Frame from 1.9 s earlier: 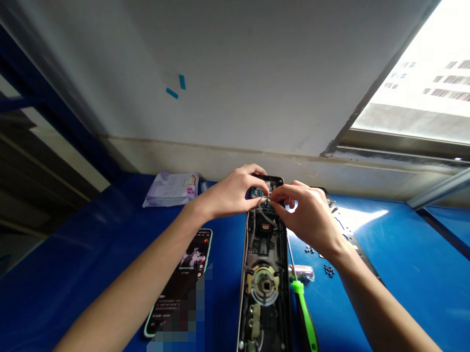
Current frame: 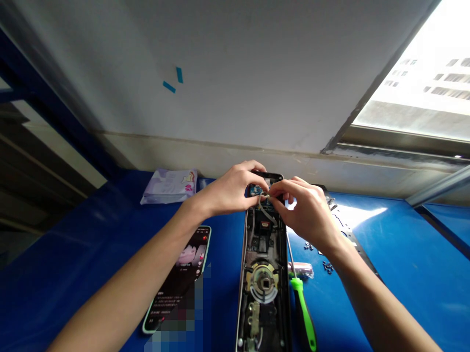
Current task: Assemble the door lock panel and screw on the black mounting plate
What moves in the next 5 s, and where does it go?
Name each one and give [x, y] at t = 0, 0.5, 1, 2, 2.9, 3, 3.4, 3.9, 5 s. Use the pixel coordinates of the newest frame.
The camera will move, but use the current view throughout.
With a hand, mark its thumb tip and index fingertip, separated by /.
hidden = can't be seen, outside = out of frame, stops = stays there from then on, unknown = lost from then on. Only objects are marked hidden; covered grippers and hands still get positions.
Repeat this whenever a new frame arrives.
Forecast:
left hand: [259, 196]/[269, 194] [263, 196]/[270, 193] [265, 197]/[269, 193] [258, 235]/[258, 212] [261, 236]/[255, 218] [262, 236]/[257, 219] [261, 233]/[262, 225] stops
right hand: [274, 197]/[269, 199] [275, 199]/[269, 196] [278, 199]/[271, 198] [269, 215]/[266, 204] [268, 214]/[258, 203] [270, 215]/[260, 204] [269, 219]/[269, 215] [278, 227]/[267, 231] [278, 227]/[267, 231]

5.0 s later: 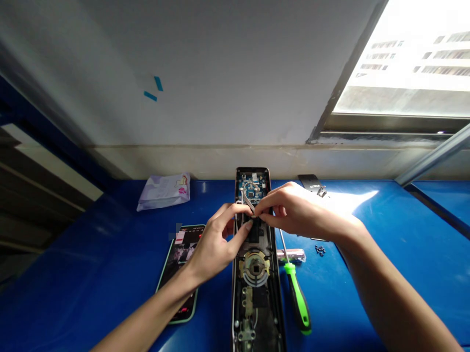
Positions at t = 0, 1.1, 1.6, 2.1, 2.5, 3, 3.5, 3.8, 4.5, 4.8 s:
green and black screwdriver: [292, 276] [371, 217] [372, 224] [378, 222] [410, 203] [333, 181] [293, 184] [287, 194] [247, 185] [236, 184]
small screw: hidden hidden hidden hidden hidden [262, 221] [245, 226] [247, 232] [225, 210] [211, 212]
left hand: [250, 223]/[251, 218] [294, 231]/[298, 237] [299, 226]/[299, 238] [301, 230]/[304, 238] [310, 223]/[305, 230] [266, 222]/[261, 219] [250, 227]/[249, 226] [252, 231]/[252, 231] [237, 222]/[240, 197] [239, 222]/[241, 199]
right hand: [264, 216]/[255, 221] [367, 211]/[375, 198] [361, 215]/[365, 206] [367, 214]/[372, 204] [403, 182]/[424, 169] [343, 139]/[354, 120] [299, 151]/[308, 137] [291, 179]/[304, 142] [266, 185]/[266, 110] [261, 182]/[260, 105]

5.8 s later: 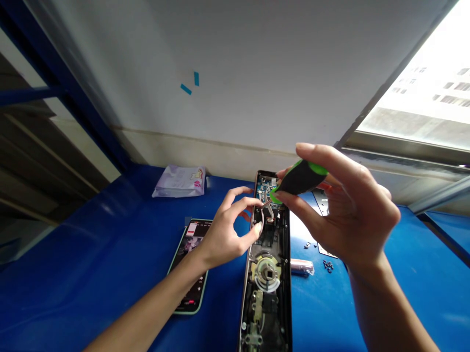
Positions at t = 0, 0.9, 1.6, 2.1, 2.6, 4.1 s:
green and black screwdriver: [283, 192] [287, 183] [289, 179] [291, 183] [297, 184] [384, 172]
left hand: [256, 225]/[261, 210] [257, 224]/[261, 204] [256, 223]/[261, 204] [256, 223]/[261, 203] [257, 223]/[260, 203] [270, 218]/[279, 205]
right hand: [283, 196]/[309, 146] [293, 175]/[292, 141] [293, 175]/[290, 137] [301, 181]/[296, 139] [298, 178]/[300, 140] [369, 174]/[400, 138]

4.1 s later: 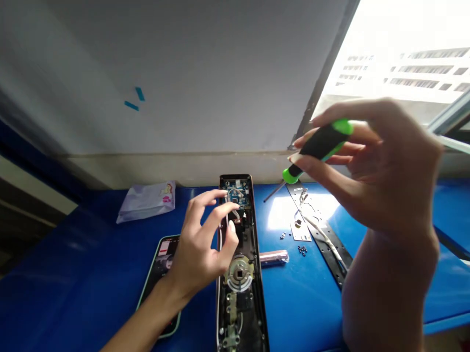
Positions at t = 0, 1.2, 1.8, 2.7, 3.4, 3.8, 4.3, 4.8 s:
green and black screwdriver: [298, 167] [312, 180] [292, 191] [297, 186] [294, 195] [286, 201] [275, 195] [261, 204]
small screw: hidden [295, 231] [260, 237] [251, 234] [254, 237] [254, 237] [241, 226] hidden
left hand: [232, 223]/[239, 208] [264, 234]/[269, 219] [259, 238]/[263, 239] [257, 233]/[253, 234] [259, 238]/[260, 238] [257, 237]/[260, 237] [233, 223]/[242, 209] [239, 233]/[249, 221]
right hand: [291, 170]/[299, 137] [304, 174]/[308, 147] [289, 181]/[301, 140] [292, 183]/[322, 125] [296, 194]/[328, 129] [290, 200]/[310, 142] [278, 203]/[291, 153] [264, 215]/[259, 175]

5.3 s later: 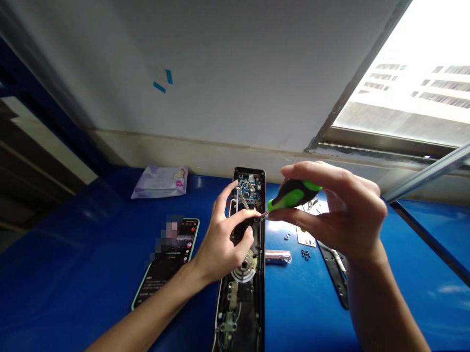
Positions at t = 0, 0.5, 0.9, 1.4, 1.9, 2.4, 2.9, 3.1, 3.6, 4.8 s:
green and black screwdriver: [280, 202] [278, 200] [279, 201] [283, 202] [280, 201] [282, 203] [278, 204] [279, 208] [278, 212] [306, 206]
left hand: [247, 226]/[258, 216] [248, 226]/[258, 215] [247, 225]/[257, 215] [247, 225]/[257, 214] [247, 224]/[257, 214] [248, 224]/[257, 214] [248, 224]/[255, 213] [248, 224]/[256, 213] [249, 225]/[256, 212] [284, 236]/[282, 232]
right hand: [279, 210]/[287, 165] [296, 199]/[292, 158] [293, 200]/[295, 164] [293, 202]/[294, 165] [295, 198]/[282, 162] [283, 207]/[281, 177] [281, 214]/[278, 177] [284, 223]/[280, 185] [280, 223]/[271, 198] [301, 204]/[304, 194]

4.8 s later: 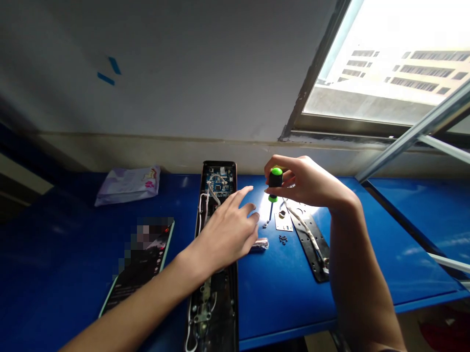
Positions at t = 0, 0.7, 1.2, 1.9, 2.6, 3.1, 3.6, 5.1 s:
green and black screwdriver: [273, 195] [264, 175] [252, 177] [260, 174] [260, 171] [247, 154] [241, 140] [221, 155]
small screw: [266, 225] [228, 218] [219, 219] [218, 219] [216, 218] [195, 199] [207, 172] [201, 182]
left hand: [257, 227]/[256, 223] [234, 223]/[237, 215] [230, 223]/[228, 223] [229, 222]/[228, 220] [225, 221]/[228, 219] [217, 215]/[217, 196] [213, 210]/[217, 190] [213, 212]/[217, 192]
right hand: [268, 193]/[270, 183] [266, 172]/[284, 132] [261, 179]/[272, 131] [273, 161]/[289, 126] [270, 167]/[287, 120] [250, 161]/[281, 95] [248, 148]/[260, 79] [226, 168]/[216, 109]

